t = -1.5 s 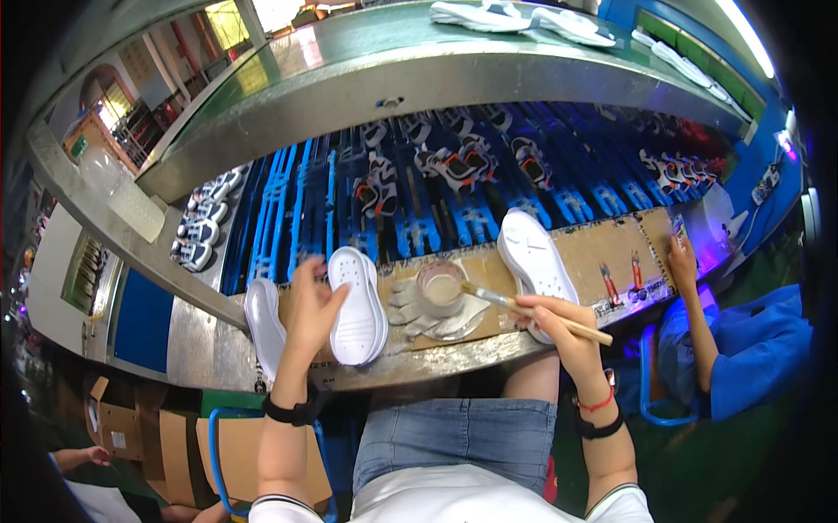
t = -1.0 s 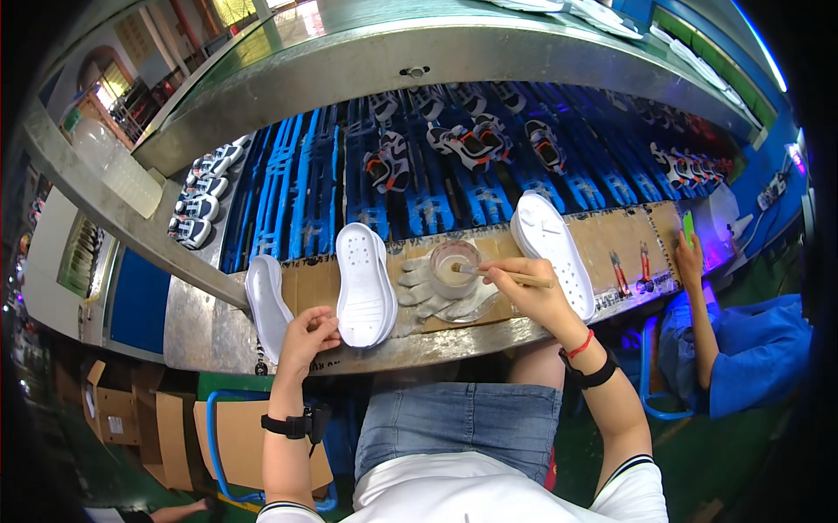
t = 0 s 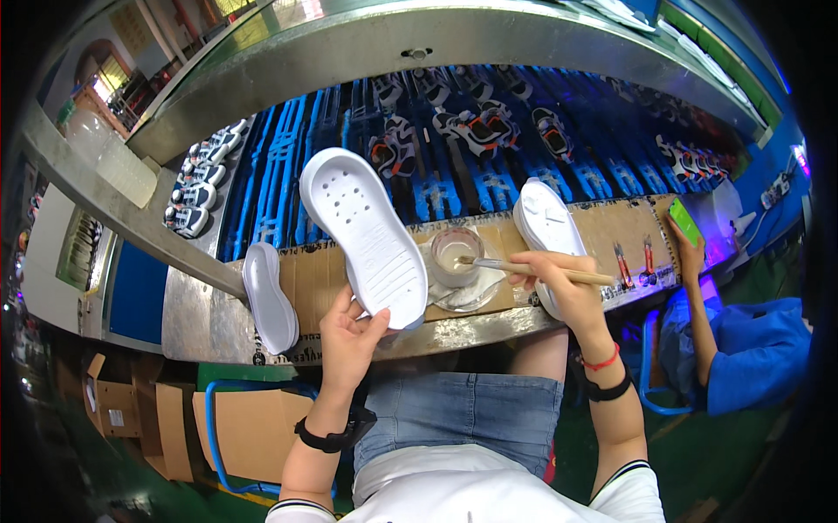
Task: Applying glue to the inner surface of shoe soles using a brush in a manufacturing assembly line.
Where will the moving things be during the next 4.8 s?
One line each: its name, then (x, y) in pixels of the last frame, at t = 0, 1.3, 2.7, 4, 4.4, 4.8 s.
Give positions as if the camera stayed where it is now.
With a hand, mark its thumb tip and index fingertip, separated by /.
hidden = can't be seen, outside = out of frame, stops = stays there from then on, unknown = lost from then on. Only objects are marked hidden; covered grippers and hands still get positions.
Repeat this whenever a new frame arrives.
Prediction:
wooden-handled glue brush: (537, 271) (528, 320) (548, 329) (509, 358) (527, 353) (568, 321)
white shoe sole: (367, 238) (399, 224) outside hidden hidden hidden
white shoe sole: (268, 297) (268, 297) (269, 295) (384, 253) (392, 251) (409, 232)
left hand: (387, 312)/(372, 276) (405, 313)/(384, 272) (263, 315)/(251, 318) (403, 341)/(366, 295) (403, 340)/(367, 294) (425, 325)/(381, 276)
right hand: (534, 259)/(515, 258) (521, 311)/(501, 313) (565, 321)/(537, 318) (510, 353)/(493, 352) (526, 347)/(506, 347) (595, 317)/(565, 308)

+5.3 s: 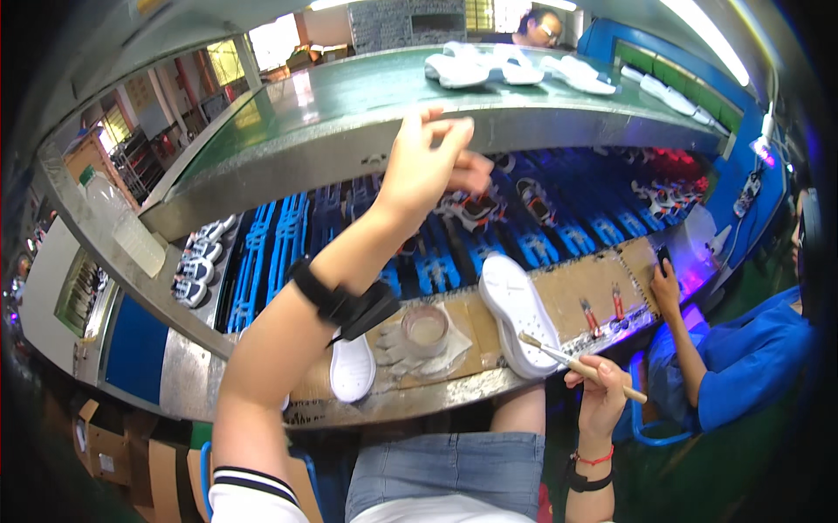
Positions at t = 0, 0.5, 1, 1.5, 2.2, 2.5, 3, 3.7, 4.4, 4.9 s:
wooden-handled glue brush: (583, 369) (544, 385) (558, 378) (572, 385) (538, 390) (517, 390) (493, 410) (470, 417) (479, 403) (580, 370)
white shoe sole: (351, 366) (347, 356) (344, 246) (387, 78) (415, 60) stops
white shoe sole: (262, 370) (262, 370) (262, 370) (262, 370) (266, 373) (266, 371) (308, 349) (364, 331) (377, 330) (445, 222)
left hand: (467, 124)/(463, 122) (340, 336)/(364, 328) (311, 256)/(289, 189) (372, 106)/(360, 79) (266, 350)/(244, 334) (271, 404)/(256, 399) (336, 397)/(314, 367) (378, 401)/(355, 367) (384, 399)/(363, 365) (443, 287)/(411, 241)
right hand: (608, 366)/(582, 356) (568, 381)/(543, 375) (576, 373)/(552, 368) (588, 381)/(566, 374) (547, 378)/(521, 376) (539, 384)/(513, 380) (508, 399)/(483, 399) (471, 411)/(455, 410) (481, 400)/(464, 399) (597, 375)/(572, 366)

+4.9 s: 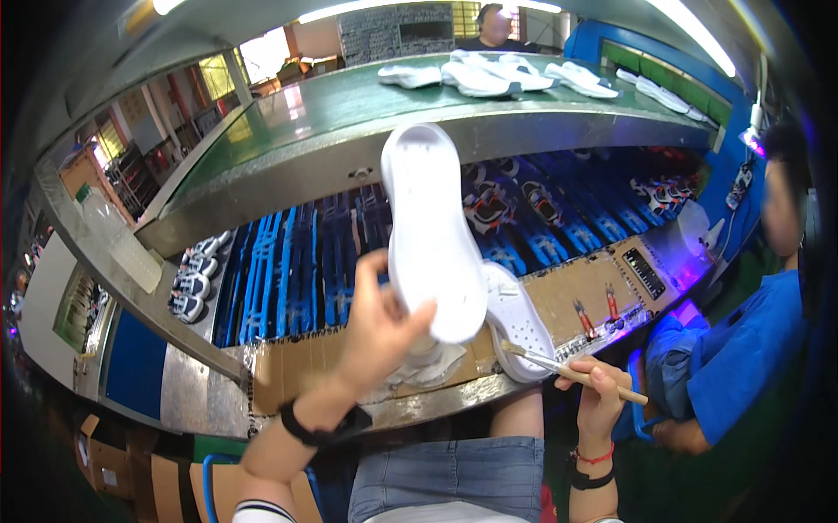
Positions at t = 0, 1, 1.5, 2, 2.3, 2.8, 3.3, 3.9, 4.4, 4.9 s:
wooden-handled glue brush: (574, 374) (568, 382) (566, 385) (529, 394) (511, 401) (554, 383) (572, 408) (584, 416) (575, 408) (565, 400)
white shoe sole: (433, 233) (454, 78) (450, 77) (454, 80) (454, 80) hidden hidden hidden hidden hidden
left hand: (434, 297)/(402, 252) (449, 114)/(449, 102) (453, 102)/(454, 88) (384, 328)/(378, 309) (353, 412)/(334, 395) (359, 407)/(347, 386) (356, 406)/(348, 386) (354, 404)/(347, 386) (357, 407)/(349, 390) (359, 407)/(354, 391)
right hand: (591, 378)/(566, 370) (583, 378)/(558, 372) (579, 381)/(554, 374) (542, 385)/(518, 383) (523, 392)/(500, 389) (580, 381)/(555, 370) (596, 406)/(567, 394) (601, 410)/(576, 401) (595, 404)/(565, 394) (593, 397)/(564, 385)

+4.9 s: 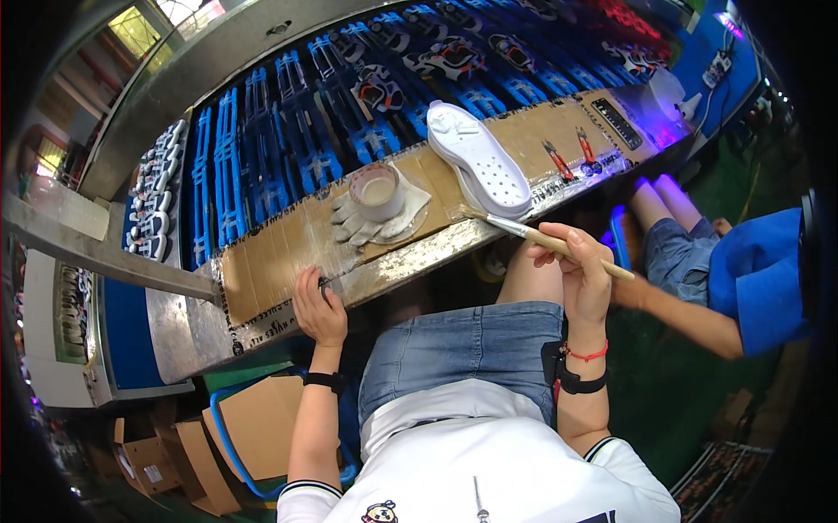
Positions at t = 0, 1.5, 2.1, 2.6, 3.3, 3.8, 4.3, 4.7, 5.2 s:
wooden-handled glue brush: (547, 241) (543, 254) (548, 257) (518, 231) (467, 220) (434, 187) (418, 178) stops
stack of white shoe soles: hidden (164, 317) (164, 317) (164, 317) (158, 319) (224, 270) (268, 216) (244, 221) (244, 221)
white shoe sole: hidden hidden hidden hidden hidden hidden (277, 233) (269, 229) (266, 211)
left hand: (326, 288)/(317, 271) (327, 289)/(319, 272) (329, 287)/(322, 271) (250, 330)/(235, 328) (179, 343)/(185, 342) (267, 338)/(258, 321) (293, 284)/(282, 274) (266, 279)/(258, 268) (299, 263)/(279, 239)
right hand: (579, 236)/(542, 224) (575, 248)/(539, 238) (578, 250)/(543, 239) (542, 222)/(515, 218) (482, 204)/(459, 211) (438, 173)/(424, 180) (406, 176)/(399, 177) (404, 176)/(396, 178) (415, 164)/(405, 169)

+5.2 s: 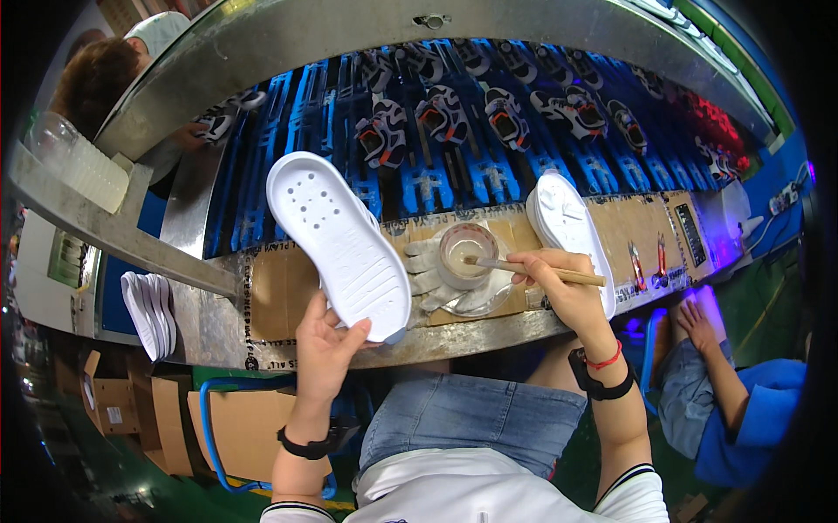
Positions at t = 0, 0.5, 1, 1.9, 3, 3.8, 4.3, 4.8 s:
wooden-handled glue brush: (534, 269) (506, 342) (510, 343) (617, 320) (519, 367) (530, 364) (615, 339) (573, 361)
white shoe sole: (340, 246) (360, 227) (412, 120) outside stops
white shoe sole: hidden hidden hidden (328, 275) (366, 240) (384, 237) (430, 49) outside
left hand: (368, 321)/(348, 280) (394, 321)/(360, 278) unknown
right hand: (535, 257)/(519, 253) (509, 335)/(486, 330) (512, 338)/(488, 333) (648, 327)/(617, 306) (538, 357)/(509, 351) (536, 360)/(515, 353) (641, 343)/(610, 322) (578, 351)/(550, 341)

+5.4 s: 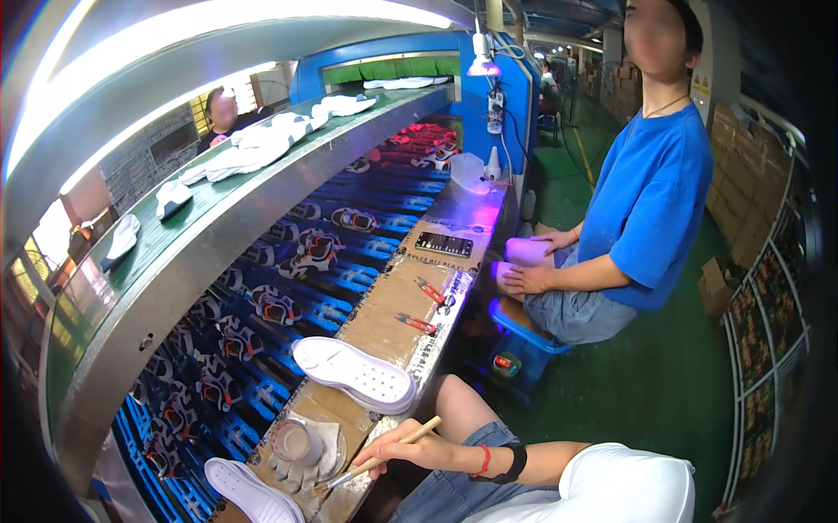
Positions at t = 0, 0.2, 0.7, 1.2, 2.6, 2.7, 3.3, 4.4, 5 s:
wooden-handled glue brush: (380, 458) (384, 461) (388, 450) (388, 454) (364, 495) (366, 495) (365, 491) (406, 410) (323, 422)
white shoe sole: (251, 494) (251, 494) (251, 494) (251, 494) (241, 494) (241, 494) (245, 493) (118, 244) (120, 264)
left hand: outside/(149, 521) outside outside outside outside/(262, 522) outside outside (120, 248)/(118, 247) outside
right hand: (375, 450)/(356, 460) (378, 452)/(359, 464) (390, 444)/(375, 457) (392, 438)/(376, 453) (361, 487)/(349, 495) (362, 489)/(350, 496) (362, 490)/(351, 498) (418, 394)/(394, 402) (315, 421)/(307, 424)

